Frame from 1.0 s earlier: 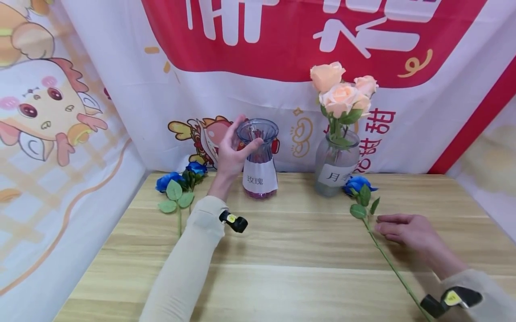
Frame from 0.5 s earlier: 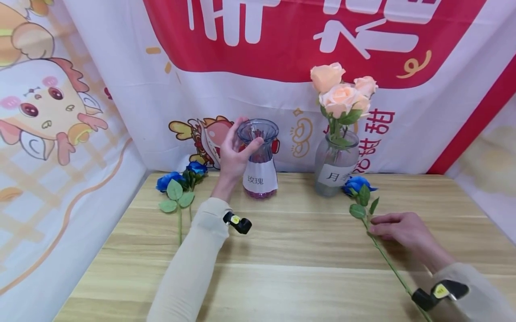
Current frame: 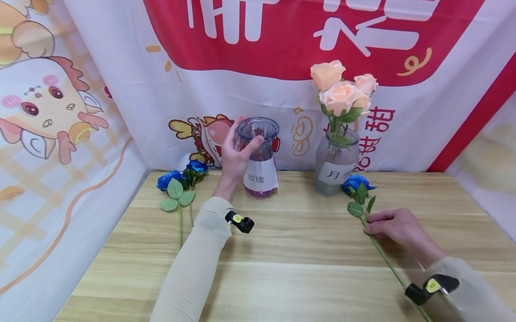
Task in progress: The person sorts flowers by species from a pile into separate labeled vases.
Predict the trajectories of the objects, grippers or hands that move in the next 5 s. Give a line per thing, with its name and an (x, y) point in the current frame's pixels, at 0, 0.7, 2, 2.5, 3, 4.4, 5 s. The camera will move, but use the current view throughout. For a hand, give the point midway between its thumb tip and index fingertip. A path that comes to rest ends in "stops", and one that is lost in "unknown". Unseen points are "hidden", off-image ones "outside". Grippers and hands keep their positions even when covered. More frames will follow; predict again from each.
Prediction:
blue rose with green stem: (363, 217) (374, 187) (396, 161) (378, 153) (361, 151) (329, 115) (300, 117)
right hand: (361, 223) (369, 198) (372, 144) (348, 137) (324, 126) (286, 115) (279, 134)

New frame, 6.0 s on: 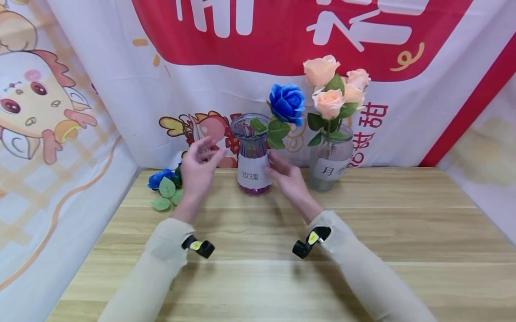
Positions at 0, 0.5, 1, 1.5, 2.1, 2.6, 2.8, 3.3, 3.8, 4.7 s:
blue rose with green stem: (169, 199) (169, 199) (169, 199) (171, 203) (159, 177) (140, 157) (133, 153) (132, 142) (143, 121) (205, 104)
left hand: (215, 141) (173, 188) (170, 212) (169, 213) (164, 187) (160, 158) (157, 151) (149, 134) (167, 115) (224, 114)

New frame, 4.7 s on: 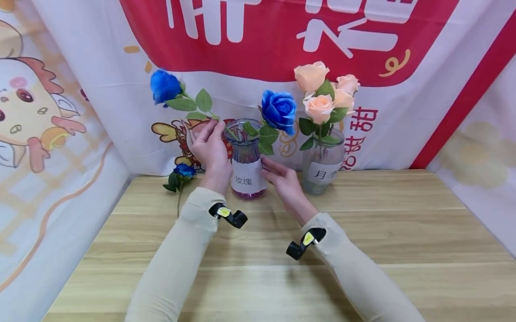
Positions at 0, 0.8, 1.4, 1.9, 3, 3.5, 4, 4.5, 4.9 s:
blue rose with green stem: (198, 109) (215, 111) stops
blue rose with thin stem: (178, 197) (178, 197) (178, 197) (178, 201) (184, 194) (160, 152) (132, 136) (130, 118) (158, 111)
left hand: (217, 119) (215, 138) (175, 174) (174, 204) (185, 195) (170, 156) (150, 132) (156, 116) (185, 115)

